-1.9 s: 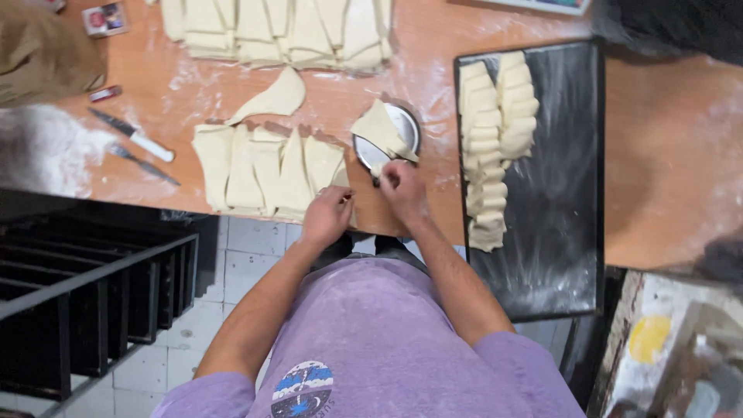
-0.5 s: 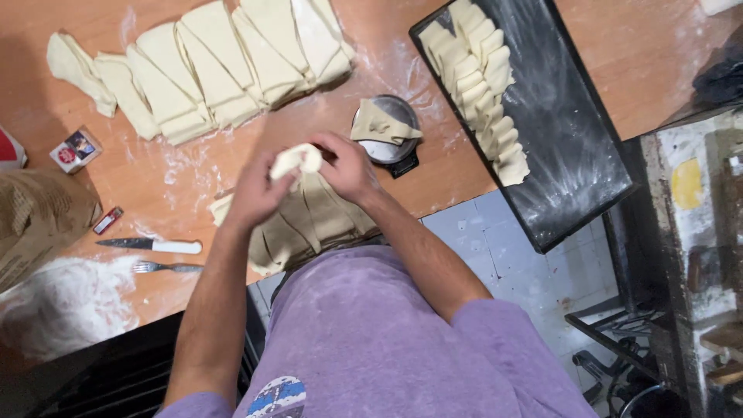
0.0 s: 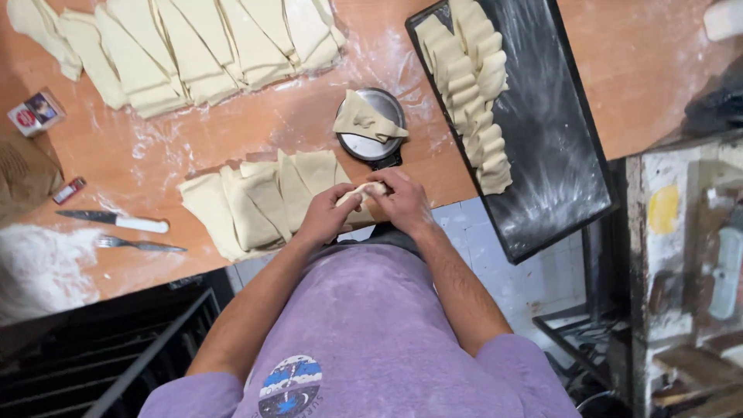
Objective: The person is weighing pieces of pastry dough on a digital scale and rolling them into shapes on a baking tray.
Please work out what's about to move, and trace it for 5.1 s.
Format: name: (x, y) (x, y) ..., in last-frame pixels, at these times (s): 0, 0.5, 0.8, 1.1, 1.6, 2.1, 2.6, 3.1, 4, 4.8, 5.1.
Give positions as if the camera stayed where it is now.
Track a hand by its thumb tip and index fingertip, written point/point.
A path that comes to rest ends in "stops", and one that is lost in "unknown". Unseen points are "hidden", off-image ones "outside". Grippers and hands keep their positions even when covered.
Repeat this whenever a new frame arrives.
pastry dough triangle: (365, 120) (365, 120) (365, 120) (365, 120) (365, 120) (269, 141) (301, 123) (301, 123) (296, 132) (279, 118) (307, 131)
irregular dough scrap: (362, 192) (348, 203) (345, 206) (356, 196) (347, 198) (313, 199) (338, 194) stops
left hand: (359, 196)/(361, 192) (339, 207)/(348, 200) (334, 214)/(336, 201) (339, 204)/(343, 205) (333, 201)/(344, 198) (328, 199)/(323, 192) (275, 210)/(278, 198) (266, 206)/(269, 202) (273, 152)/(276, 136) (270, 158)/(272, 131) (287, 153)/(288, 127)
right hand: (367, 190)/(370, 179) (319, 133)/(310, 118) (330, 172)/(325, 162) (350, 198)/(350, 191) (342, 199)/(340, 191) (294, 143)/(287, 136) (339, 125)/(336, 113) (347, 133)/(345, 120) (314, 154)/(307, 141) (291, 148)/(279, 137) (326, 162)/(326, 129)

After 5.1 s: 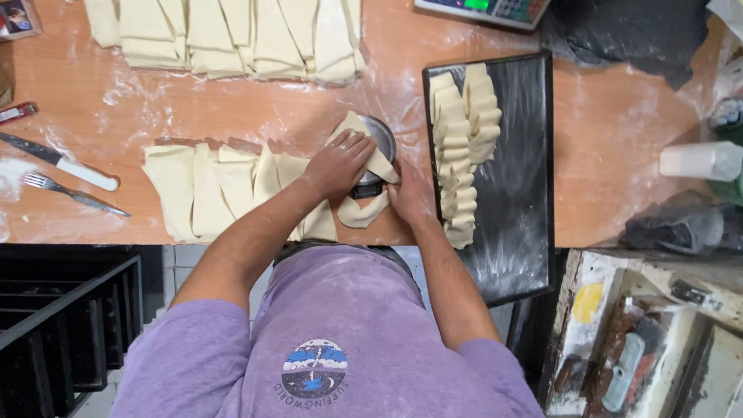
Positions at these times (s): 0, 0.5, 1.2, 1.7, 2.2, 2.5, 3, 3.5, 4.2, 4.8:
pastry dough triangle: (369, 151) (378, 164) (470, 219) (480, 255) (491, 237) (476, 248) stops
irregular dough scrap: (361, 214) (361, 214) (361, 214) (361, 214) (361, 214) (361, 214) (361, 214) (361, 214) (361, 214) (381, 216)
pastry dough triangle: hidden hidden hidden hidden hidden (343, 193) (318, 200) (372, 215) (378, 148) (368, 143)
left hand: (360, 166)/(369, 144) (364, 145)/(377, 118) (473, 210)/(470, 208) (491, 252)/(486, 236) (460, 230)/(452, 221) (348, 229)/(341, 229) (312, 239)/(308, 211) (381, 193)/(379, 192) (363, 137)/(350, 122) (385, 223)/(383, 200)
right hand: (390, 185)/(401, 157) (421, 190)/(415, 189) (476, 227)/(480, 215) (492, 265)/(489, 259) (490, 244)/(506, 236) (391, 216)/(392, 204) (337, 220)/(333, 210) (372, 215)/(361, 215) (395, 170)/(398, 172) (389, 218)/(393, 210)

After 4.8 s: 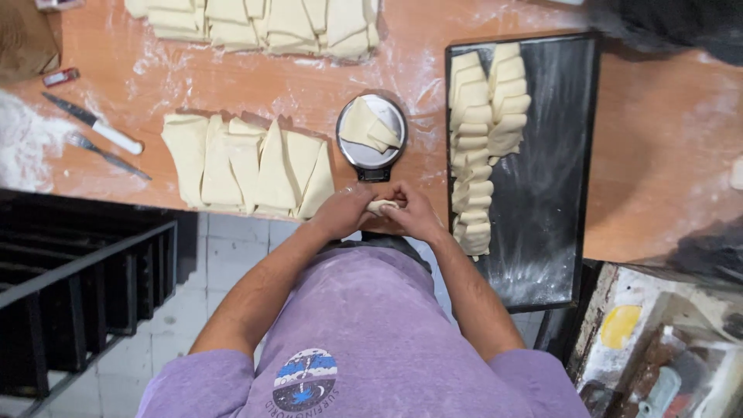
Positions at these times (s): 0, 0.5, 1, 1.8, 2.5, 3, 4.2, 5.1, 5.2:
irregular dough scrap: (382, 207) (343, 238) (320, 237) (376, 222) (392, 218) stops
pastry dough triangle: (367, 128) (374, 141) (363, 145) (363, 145) (361, 129) (378, 150) (486, 288) (483, 275) (483, 275)
left hand: (376, 213)/(376, 189) (341, 250)/(343, 244) (323, 252)/(321, 234) (378, 225)/(373, 217) (343, 128)/(344, 111) (350, 164)/(365, 141) (487, 275)/(490, 265) (376, 260)/(373, 248) (357, 268)/(357, 257)
right hand: (384, 209)/(390, 201) (396, 161)/(405, 140) (327, 239)/(328, 239) (386, 220)/(393, 209) (378, 148)/(387, 135) (416, 187)/(423, 178) (496, 299)/(500, 284) (414, 238)/(420, 235) (365, 222)/(372, 216)

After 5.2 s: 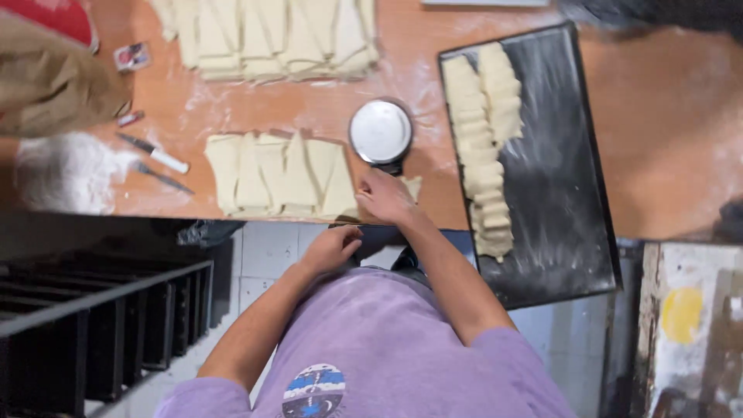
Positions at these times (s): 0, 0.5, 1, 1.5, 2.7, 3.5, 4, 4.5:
irregular dough scrap: (412, 187) (412, 187) (412, 187) (412, 187) (351, 208) (334, 225) (302, 216) (344, 214)
pastry dough triangle: hidden (266, 185) (251, 177) (258, 124) (252, 109) stops
left hand: (358, 241)/(358, 233) (270, 231)/(275, 224) (247, 203)/(242, 189) (287, 139)/(282, 122) (248, 163)/(246, 153) (321, 224)/(330, 219) (293, 215)/(298, 205) (337, 223)/(334, 216)
right hand: (362, 193)/(369, 187) (292, 188)/(297, 183) (307, 157)/(309, 158) (313, 160)/(308, 146) (349, 172)/(357, 168) (326, 183)/(339, 192) (342, 132)/(342, 117) (342, 216)/(346, 211)

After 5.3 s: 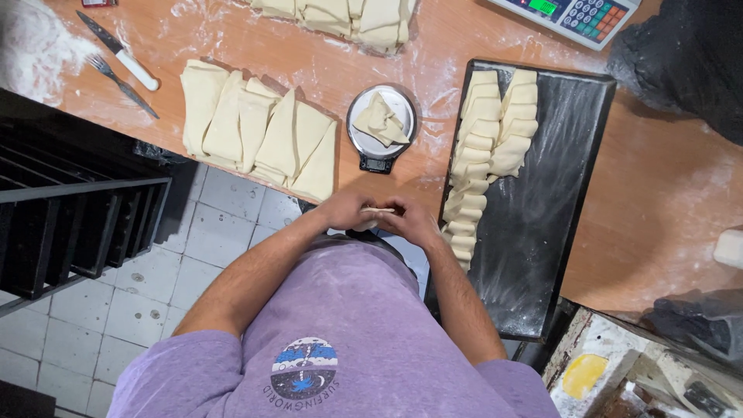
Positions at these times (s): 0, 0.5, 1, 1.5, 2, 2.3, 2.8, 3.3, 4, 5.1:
irregular dough scrap: (377, 211) (384, 191) (394, 190) stops
pastry dough triangle: (378, 121) (381, 127) (370, 126) (380, 126) (381, 125) (383, 122) (383, 122) (394, 123) (394, 117) (498, 293)
left hand: (379, 215)/(374, 210) (378, 195)/(381, 180) (345, 205)/(346, 194) (336, 205)/(337, 196) (339, 208)/(343, 198) (322, 202)/(323, 195) (336, 149)/(338, 139) (369, 132)/(380, 123) (375, 140)/(395, 110) (480, 290)/(484, 273)
right hand: (381, 214)/(382, 209) (403, 149)/(413, 134) (397, 139)/(394, 120) (414, 164)/(422, 137) (405, 151)/(425, 131) (450, 156)/(465, 141) (439, 139)/(445, 128) (411, 143)/(423, 123) (407, 149)/(429, 123) (479, 300)/(482, 287)

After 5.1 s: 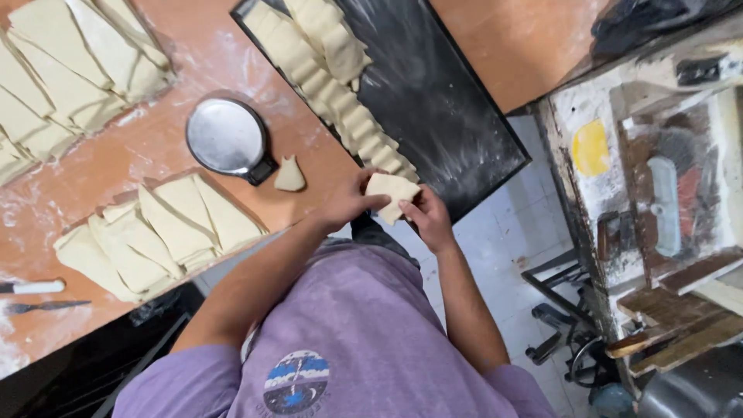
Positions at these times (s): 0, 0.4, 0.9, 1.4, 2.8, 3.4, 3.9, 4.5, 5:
irregular dough scrap: (289, 175) (289, 175) (289, 175) (289, 175) (289, 175) (289, 175) (289, 175) (293, 178) (272, 210)
pastry dough triangle: (391, 193) (414, 181) (386, 177) (325, 238) stops
pastry dough triangle: hidden hidden hidden (171, 212) (65, 267) (155, 216) (132, 180) (98, 203) (98, 203)
left hand: (388, 198)/(390, 176) (407, 184)/(399, 159) (265, 232)/(259, 224) (206, 290)/(206, 280) (104, 241)/(71, 227) (178, 166)/(182, 183) (182, 153)/(156, 138) (212, 231)/(202, 217) (252, 243)/(256, 232)
right hand: (404, 203)/(403, 187) (410, 190)/(429, 185) (387, 195)/(394, 162) (206, 237)/(197, 219) (141, 239)/(133, 228) (205, 199)/(220, 193) (218, 157)/(225, 154) (257, 193)/(270, 184) (218, 231)/(238, 218)

